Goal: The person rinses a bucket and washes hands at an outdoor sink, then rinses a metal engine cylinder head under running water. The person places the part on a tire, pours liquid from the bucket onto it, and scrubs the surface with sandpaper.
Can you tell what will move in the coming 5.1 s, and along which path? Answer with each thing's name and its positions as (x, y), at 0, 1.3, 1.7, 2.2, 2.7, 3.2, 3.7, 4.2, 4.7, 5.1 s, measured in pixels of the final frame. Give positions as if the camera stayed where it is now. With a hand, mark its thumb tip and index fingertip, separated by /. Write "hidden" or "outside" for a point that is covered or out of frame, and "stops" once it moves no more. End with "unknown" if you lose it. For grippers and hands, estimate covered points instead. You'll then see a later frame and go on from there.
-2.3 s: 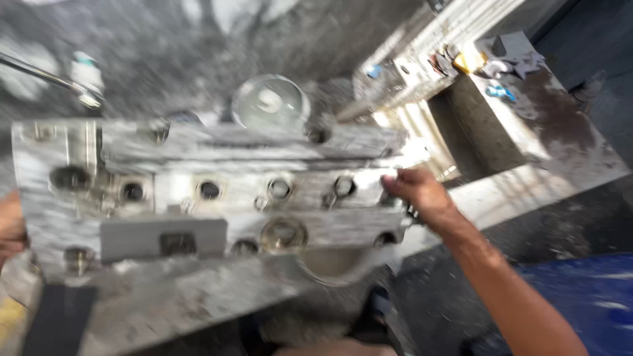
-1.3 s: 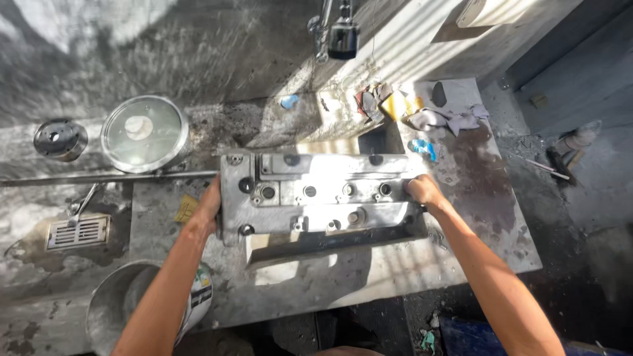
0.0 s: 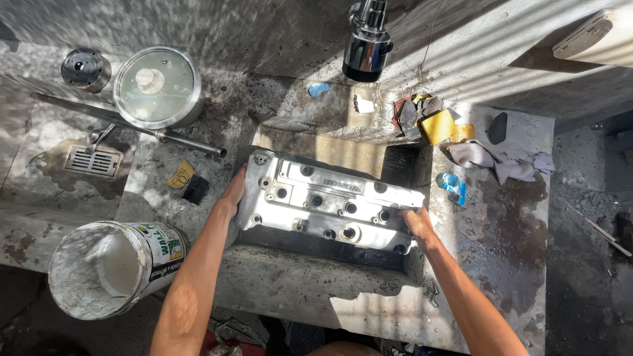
left hand: (247, 164)/(258, 170) (279, 134)/(277, 140) (306, 105)/(309, 105) (403, 29)/(392, 40) (374, 21)/(368, 26) (330, 90)/(349, 86) (342, 90)/(356, 95) (334, 109)/(352, 122) (354, 168)/(343, 169) (343, 150)/(327, 161)
right hand: (401, 210)/(394, 206) (392, 230)/(386, 235) (399, 219)/(398, 207) (347, 68)/(342, 60) (327, 54)/(328, 35) (350, 70)/(346, 35) (346, 93)/(336, 104) (340, 114)/(330, 122) (366, 168)/(368, 180) (358, 165)/(357, 167)

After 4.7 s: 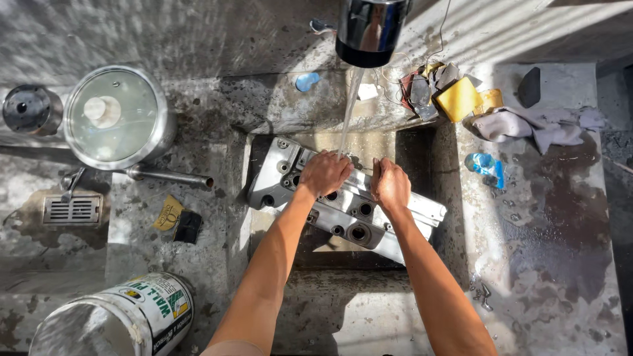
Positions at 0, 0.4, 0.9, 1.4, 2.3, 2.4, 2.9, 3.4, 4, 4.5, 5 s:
left hand: (362, 163)/(349, 166) (346, 144)/(329, 159) (322, 134)/(332, 132) (314, 139)/(339, 140) (301, 204)/(302, 189) (303, 208)/(305, 193) (311, 210)/(303, 193) (357, 147)/(358, 138) (316, 177)/(315, 168) (312, 215)/(313, 208) (279, 224)/(275, 209)
right hand: (375, 159)/(380, 172) (365, 158)/(364, 159) (325, 142)/(322, 145) (323, 151)/(324, 152) (357, 162)/(368, 184) (337, 153)/(347, 180) (363, 132)/(352, 142) (323, 119)/(309, 131) (317, 139)/(304, 149) (369, 113)/(355, 115) (332, 224)/(306, 216)

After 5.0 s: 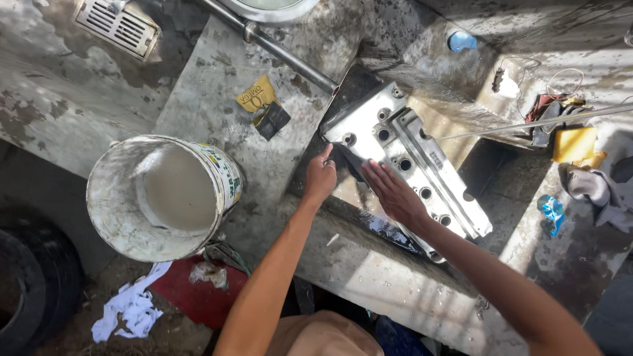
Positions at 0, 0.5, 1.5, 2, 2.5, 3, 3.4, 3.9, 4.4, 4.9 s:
silver metal engine cylinder head cover: (408, 170) (409, 171) (407, 172) (407, 169) (407, 169) (407, 169) (407, 169) (400, 169) (394, 168) (387, 166)
left hand: (332, 161)/(332, 145) (351, 161)/(364, 136) (374, 165)/(377, 154) (437, 134)/(454, 128) (472, 128)/(483, 124) (444, 84)/(470, 94) (434, 103)/(465, 117) (413, 233)/(437, 226) (429, 237)/(451, 217) (429, 97)/(438, 108)
right hand: (380, 187)/(361, 167) (393, 215)/(384, 196) (485, 129)/(460, 143) (467, 134)/(452, 147) (469, 149)/(438, 139) (498, 110)/(484, 97) (488, 126)/(469, 117) (473, 243)/(459, 244) (434, 245)/(432, 254) (429, 246)/(426, 249)

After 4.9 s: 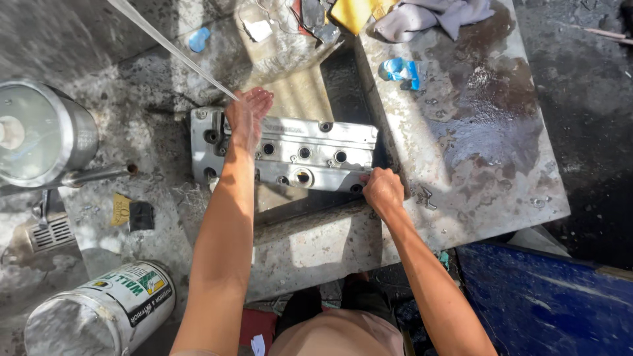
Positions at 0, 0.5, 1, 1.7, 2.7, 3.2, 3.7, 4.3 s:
left hand: (237, 87)/(259, 84) (326, 108)/(326, 116) (330, 115)/(321, 127) (283, 116)/(270, 120) (244, 80)/(248, 72) outside (223, 132)/(189, 120) (230, 142)/(199, 132)
right hand: (368, 179)/(370, 184) (371, 179)/(366, 186) (367, 175)/(370, 182) (367, 185)/(363, 184) (368, 177)/(368, 177) (369, 176)/(367, 174) (368, 167)/(375, 172) (366, 165)/(385, 180)

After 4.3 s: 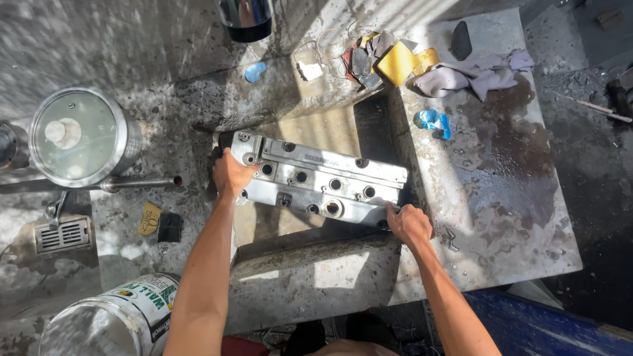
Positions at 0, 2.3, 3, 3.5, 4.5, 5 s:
silver metal engine cylinder head cover: (316, 180) outside outside outside outside outside
white plastic paint bucket: (111, 321) (166, 285) outside outside outside outside
left hand: (260, 167)/(232, 154) outside outside outside outside outside
right hand: (387, 204)/(403, 219) (179, 244)/(199, 247) (21, 317)/(37, 311) outside outside outside

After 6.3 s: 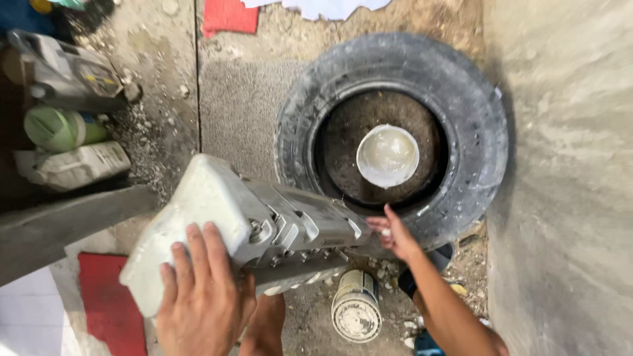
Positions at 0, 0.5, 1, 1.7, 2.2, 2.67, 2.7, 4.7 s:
silver metal engine cylinder head cover: (252, 232) (317, 217) (367, 216) (290, 212) hidden hidden hidden hidden
left hand: (246, 274)/(202, 222) (273, 227)/(237, 188) (307, 213)/(282, 195) outside outside outside outside outside
right hand: (387, 205)/(370, 220) (427, 208)/(417, 214) (463, 197)/(477, 211) (326, 122)/(347, 131) unknown

